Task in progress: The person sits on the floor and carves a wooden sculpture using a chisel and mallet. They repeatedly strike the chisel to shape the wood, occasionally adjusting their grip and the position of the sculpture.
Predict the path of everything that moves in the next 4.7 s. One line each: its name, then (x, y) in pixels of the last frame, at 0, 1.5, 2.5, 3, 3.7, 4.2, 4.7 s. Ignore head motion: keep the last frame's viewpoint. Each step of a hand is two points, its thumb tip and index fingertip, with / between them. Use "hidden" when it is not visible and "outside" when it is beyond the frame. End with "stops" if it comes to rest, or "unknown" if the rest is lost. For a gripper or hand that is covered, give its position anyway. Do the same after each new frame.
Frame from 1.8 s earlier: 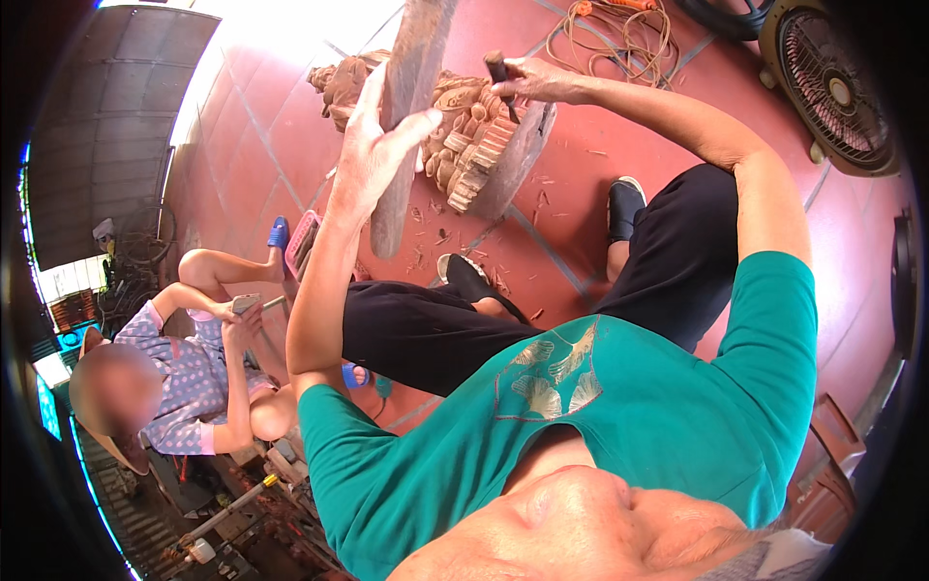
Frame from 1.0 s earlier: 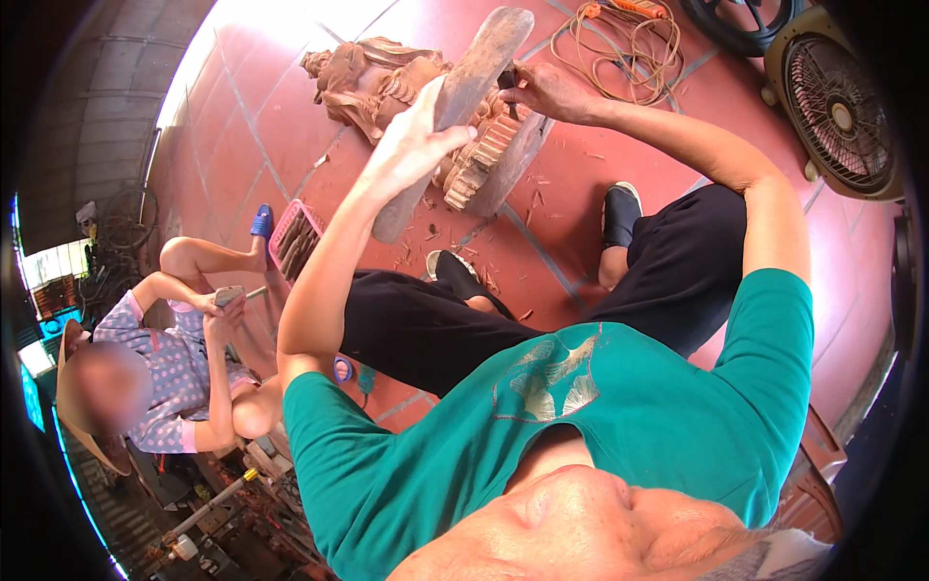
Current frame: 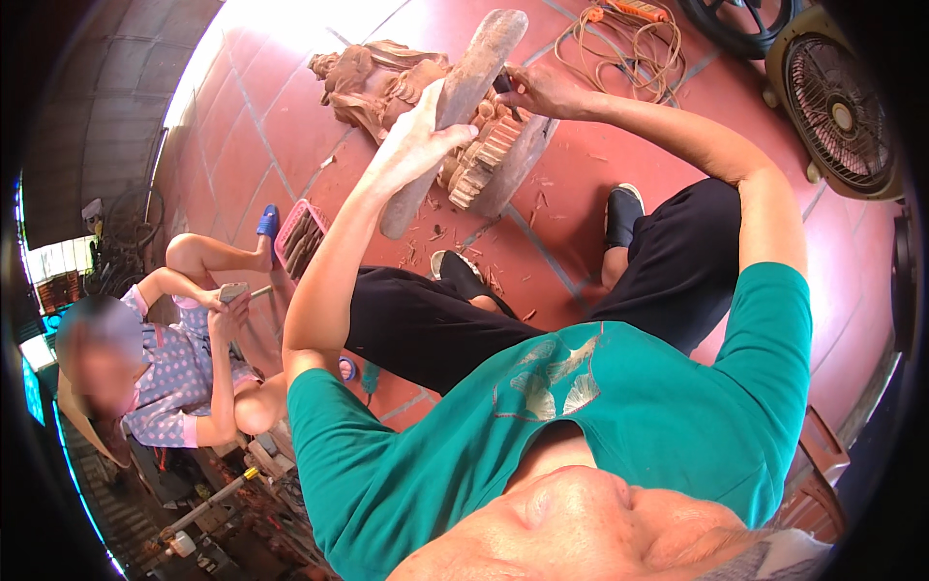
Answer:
long flat wooden mallet: (456, 110) (466, 113) (420, 107) (404, 107) (423, 138) (454, 145) (444, 145)
dark-handled carving chisel: (507, 90) (514, 100) (487, 81) (484, 90) (484, 95) (500, 82) (507, 84)
left hand: (478, 133)/(444, 83) (471, 152)/(449, 102) (444, 133)/(417, 92) (432, 129)/(402, 90) (456, 150)/(418, 127) (482, 159)/(453, 131) (472, 157)/(440, 128)
right hand: (496, 100)/(501, 82) (506, 113)/(509, 98) (483, 104)/(493, 84) (489, 107)/(477, 88) (489, 111)/(483, 98) (498, 101)/(495, 84) (501, 99)/(503, 87)

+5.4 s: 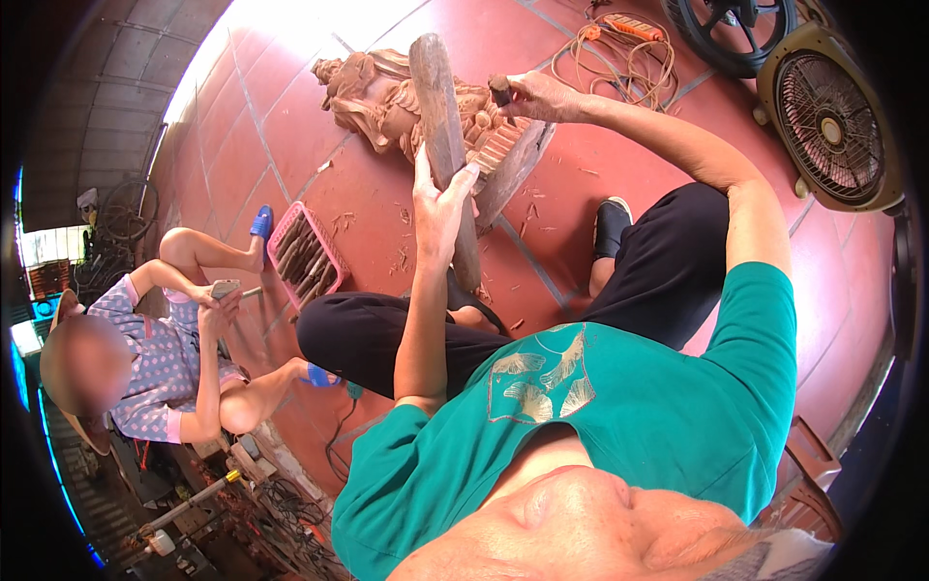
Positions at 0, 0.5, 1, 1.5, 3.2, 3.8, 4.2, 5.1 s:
long flat wooden mallet: (447, 151) (450, 156) (465, 153) (470, 158) (487, 163) (488, 155) stops
dark-handled carving chisel: (502, 97) (501, 102) (494, 112) (498, 114) (515, 114) stops
left hand: (474, 164)/(446, 136) (477, 167)/(451, 141) (494, 176)/(449, 138) (493, 175)/(446, 141) (506, 181)/(469, 149) (506, 177)/(470, 144) stops
right hand: (495, 111)/(505, 100) (499, 115)/(503, 103) (497, 126)/(492, 113) (494, 131)/(498, 116) (503, 130)/(505, 118) stops

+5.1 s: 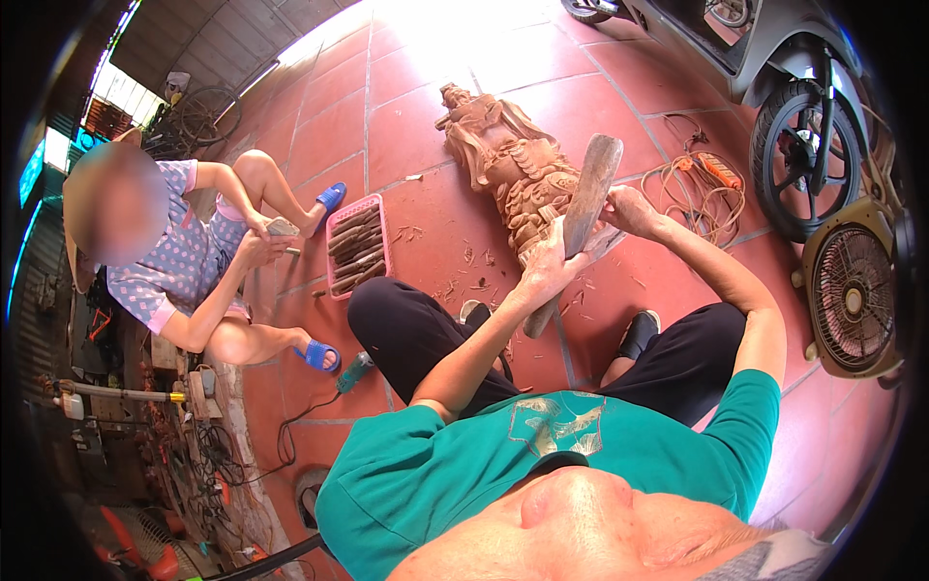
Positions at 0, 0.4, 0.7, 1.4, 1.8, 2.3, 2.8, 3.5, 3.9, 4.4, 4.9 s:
long flat wooden mallet: (578, 229) (577, 231) (578, 231) (570, 225) (568, 224) (567, 220) (561, 214) (557, 228) (564, 216) (560, 212) (558, 212)
dark-handled carving chisel: (608, 206) (608, 207) (607, 208) (601, 203) (602, 194) (605, 196) (596, 199) (606, 191) (608, 191) (600, 196) (591, 197)
left hand: (586, 254)/(569, 215) (587, 253)/(567, 217) (588, 253)/(569, 216) (584, 251)/(566, 221) (581, 248)/(571, 224) (582, 246)/(569, 218) (579, 246)/(553, 213) (573, 249)/(562, 235) (579, 242)/(566, 220) (579, 245)/(552, 212) (579, 244)/(553, 216)

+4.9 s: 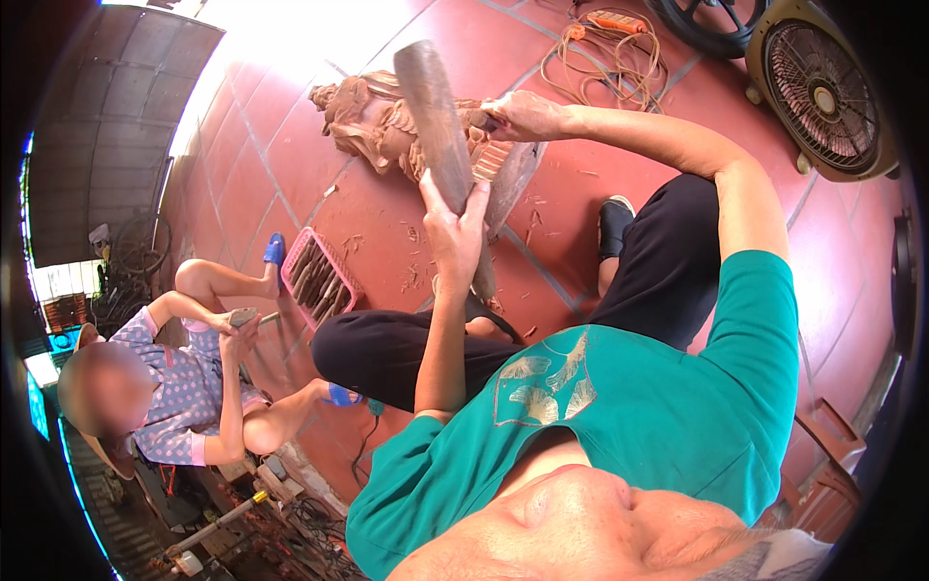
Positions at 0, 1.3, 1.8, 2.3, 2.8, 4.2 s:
dark-handled carving chisel: (486, 122) (487, 109) (480, 120) (497, 89) (478, 107) (483, 106)
right hand: (493, 135)/(494, 121) (487, 125)/(490, 109) (486, 135)/(487, 120) (491, 103)/(495, 86) (479, 121)/(476, 105) (483, 120)/(482, 103)

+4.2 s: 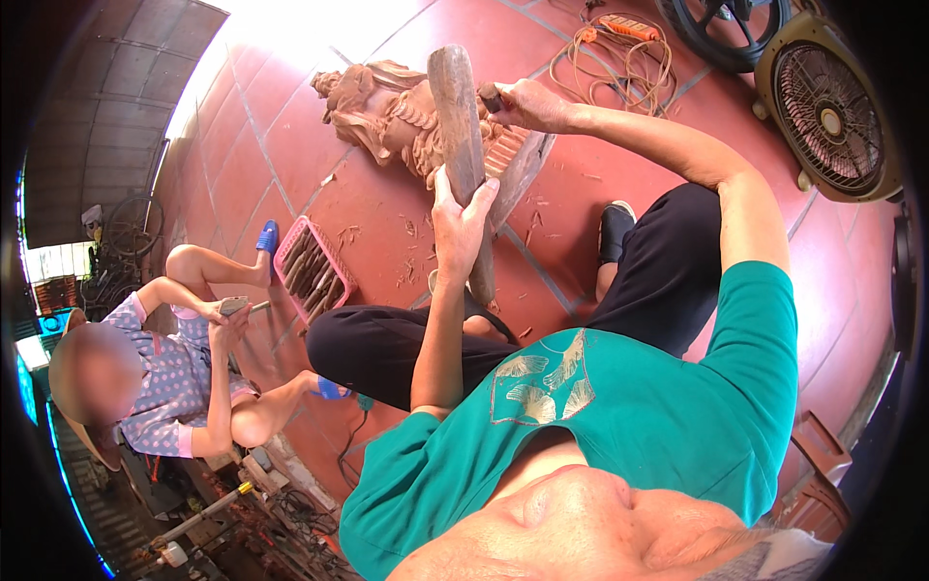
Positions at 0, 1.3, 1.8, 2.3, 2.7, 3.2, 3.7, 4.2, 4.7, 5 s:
long flat wooden mallet: (464, 166) (492, 162) (493, 163) (494, 161) stops
dark-handled carving chisel: (492, 103) (522, 108) stops
left hand: (491, 182)/(467, 164) (514, 184)/(477, 163) stops
right hand: (491, 117)/(491, 100) (511, 120)/(503, 109) stops

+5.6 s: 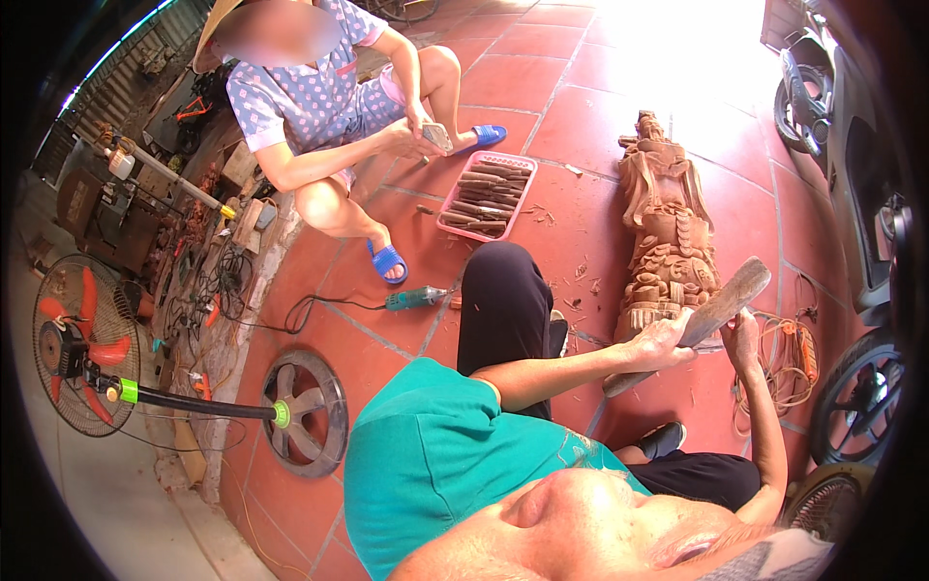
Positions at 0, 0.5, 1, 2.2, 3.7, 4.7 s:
long flat wooden mallet: (695, 328) (696, 328) (696, 331) (697, 298) (708, 261) (719, 285)
dark-handled carving chisel: (730, 324) (732, 322) (732, 323) (754, 299) (743, 332) (736, 325)
left hand: (688, 353)/(687, 317) (688, 354)/(685, 317) (690, 355)/(690, 321) (708, 320)/(703, 306) (711, 285)/(721, 255) (711, 306)/(737, 262)
right hand: (720, 319)/(724, 306) (722, 320)/(724, 307) (719, 316)/(725, 306) (744, 301)/(757, 302) (749, 324)/(752, 320) (737, 318)/(747, 314)

